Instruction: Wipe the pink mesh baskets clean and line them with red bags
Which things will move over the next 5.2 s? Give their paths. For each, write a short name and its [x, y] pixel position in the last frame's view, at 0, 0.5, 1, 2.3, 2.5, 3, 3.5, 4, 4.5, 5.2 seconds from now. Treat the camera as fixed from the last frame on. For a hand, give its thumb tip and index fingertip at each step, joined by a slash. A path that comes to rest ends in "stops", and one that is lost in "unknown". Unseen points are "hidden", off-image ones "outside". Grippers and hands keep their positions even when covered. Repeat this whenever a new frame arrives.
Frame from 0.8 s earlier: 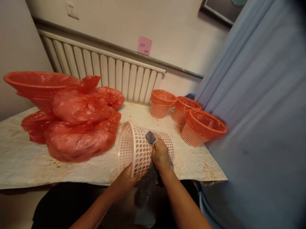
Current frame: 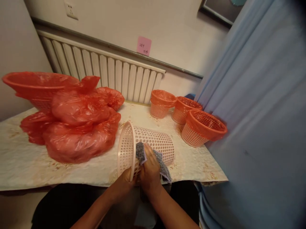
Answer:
gray cleaning cloth: [154, 162] [153, 156] [165, 169] [153, 160] [162, 170] [156, 161] [154, 170] [160, 170] [145, 162] [163, 164]
right hand: [145, 160]/[142, 145] [144, 150]/[140, 137] [168, 142]/[166, 136] [148, 148]/[144, 137] [164, 141]/[161, 134] [156, 163]/[151, 149] [159, 139]/[153, 132] [168, 146]/[163, 140] [142, 150]/[137, 137] [169, 151]/[167, 141]

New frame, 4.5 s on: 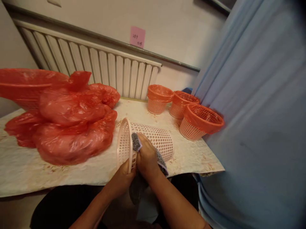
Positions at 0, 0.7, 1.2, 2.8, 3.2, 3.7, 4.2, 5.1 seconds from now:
gray cleaning cloth: [144, 160] [162, 160] [150, 163] [146, 164] [164, 160] [143, 154] [144, 166] [158, 160]
left hand: [141, 165]/[143, 154] [140, 166]/[143, 157] [142, 171]/[147, 164] [141, 160]/[144, 150] [139, 159]/[142, 150] [140, 161]/[143, 154] [140, 172]/[146, 163] [141, 163]/[142, 146]
right hand: [140, 148]/[134, 135] [168, 147]/[166, 137] [148, 136]/[141, 126] [143, 139]/[138, 127] [173, 137]/[169, 133] [141, 158]/[137, 143] [134, 131]/[123, 125] [157, 135]/[153, 130]

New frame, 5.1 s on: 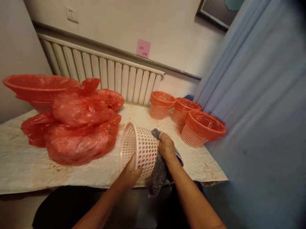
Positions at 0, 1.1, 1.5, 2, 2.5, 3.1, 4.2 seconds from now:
pale pink mesh basket: [143, 151] [145, 151] [146, 151] [156, 151] [162, 156] [157, 151] [156, 154]
gray cleaning cloth: [160, 164] [146, 152] [159, 156] [181, 164] [212, 161] [179, 155] [174, 169]
right hand: [160, 139]/[156, 134] [145, 154]/[141, 138] [161, 161]/[158, 148] [181, 162]/[181, 153] [227, 151]/[226, 147] [164, 155]/[157, 148] [182, 158]/[183, 152]

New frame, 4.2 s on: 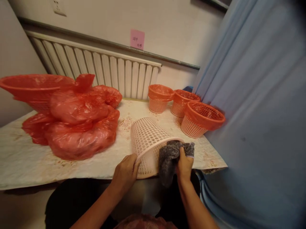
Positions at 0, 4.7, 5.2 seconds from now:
left hand: [138, 160]/[136, 166] [135, 180]/[134, 157] [132, 179]/[130, 157]

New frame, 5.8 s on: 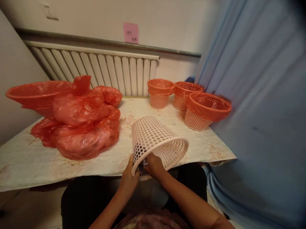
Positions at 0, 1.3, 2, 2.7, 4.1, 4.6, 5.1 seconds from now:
pale pink mesh basket: [157, 144] [158, 143] [154, 139] [156, 139] [156, 137] [156, 140] [156, 141]
gray cleaning cloth: [142, 162] [149, 159] [148, 153] [152, 155] [141, 153] [148, 152] [146, 157]
left hand: [137, 172]/[133, 153] [137, 169]/[138, 172] [133, 164]/[132, 165] [132, 159]/[131, 160] [134, 158]/[133, 161] [134, 161]/[134, 161] [128, 153]/[127, 153]
right hand: [144, 162]/[143, 153] [151, 162]/[147, 155] [154, 159]/[149, 154] [156, 161]/[151, 157] [145, 158]/[140, 153] [153, 158]/[148, 152] [151, 163]/[146, 160]

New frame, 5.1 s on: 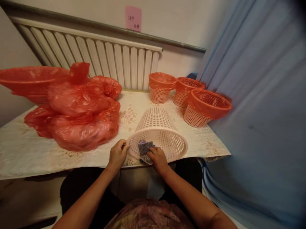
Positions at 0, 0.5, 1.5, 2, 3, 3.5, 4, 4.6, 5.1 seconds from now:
pale pink mesh basket: [157, 135] [159, 134] [159, 141] [166, 139] [162, 135] [164, 137] [153, 137] [146, 130] [144, 127]
gray cleaning cloth: [146, 151] [139, 146] [202, 149] [146, 142] [170, 112] [172, 115] [175, 117] [174, 107] hidden
left hand: [129, 145]/[128, 146] [137, 154]/[137, 154] [133, 145]/[133, 145] [143, 142]/[145, 140] [143, 136]/[142, 139] [146, 141]/[144, 146] [132, 136]/[130, 137] [122, 124]/[120, 127] [123, 130]/[119, 133]
right hand: [151, 156]/[146, 154] [144, 153]/[140, 147] [199, 151]/[199, 136] [146, 151]/[141, 142] [175, 113]/[175, 105] unknown

